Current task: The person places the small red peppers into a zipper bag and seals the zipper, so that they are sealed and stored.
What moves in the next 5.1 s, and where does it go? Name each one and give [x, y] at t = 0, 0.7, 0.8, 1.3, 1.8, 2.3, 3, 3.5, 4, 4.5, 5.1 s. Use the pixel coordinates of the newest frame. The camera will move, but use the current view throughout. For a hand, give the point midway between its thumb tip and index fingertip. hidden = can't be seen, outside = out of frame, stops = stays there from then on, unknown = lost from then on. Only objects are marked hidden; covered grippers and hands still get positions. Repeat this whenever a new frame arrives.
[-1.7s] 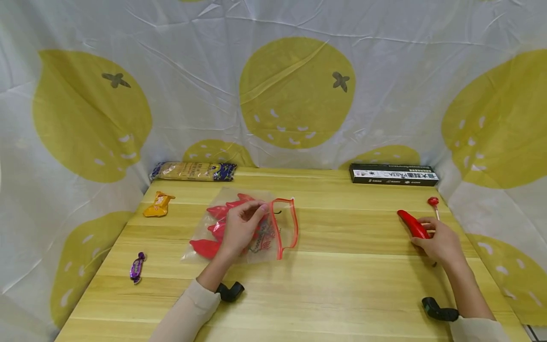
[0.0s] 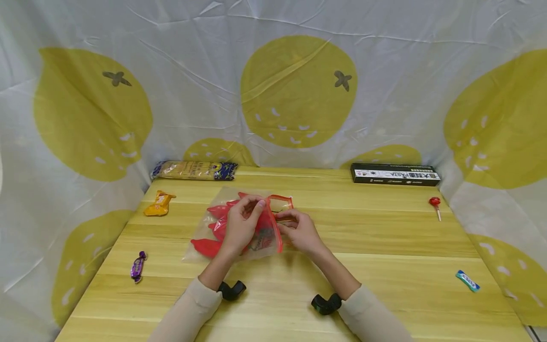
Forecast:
clear zipper bag of red peppers: [245, 227] [245, 227] [246, 227] [245, 226] [246, 226] [268, 230] [309, 218] [307, 214] [297, 222] [297, 218] [304, 207]
left hand: [259, 202] [259, 203] [260, 203] [259, 203] [259, 202] [261, 199] [277, 192] [262, 163] [272, 176] [254, 174] [245, 171]
right hand: [271, 222] [299, 218] [298, 219] [284, 212] [290, 227] [302, 204] [305, 161] [311, 157] [278, 172] [307, 181] [367, 184]

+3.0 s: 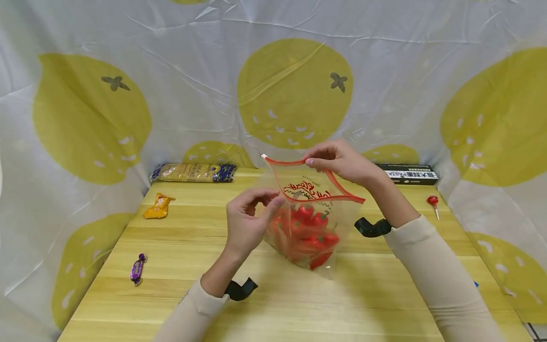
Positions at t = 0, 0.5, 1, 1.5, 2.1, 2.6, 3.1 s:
clear zipper bag of red peppers: [305, 219] [303, 215] [293, 223] [293, 219] [300, 208] [296, 213] [297, 213]
left hand: [272, 193] [258, 164] [268, 178] [250, 176] [241, 173] [256, 172] [247, 202]
right hand: [300, 162] [306, 159] [274, 173] [302, 183] [362, 185] [281, 176] [285, 179]

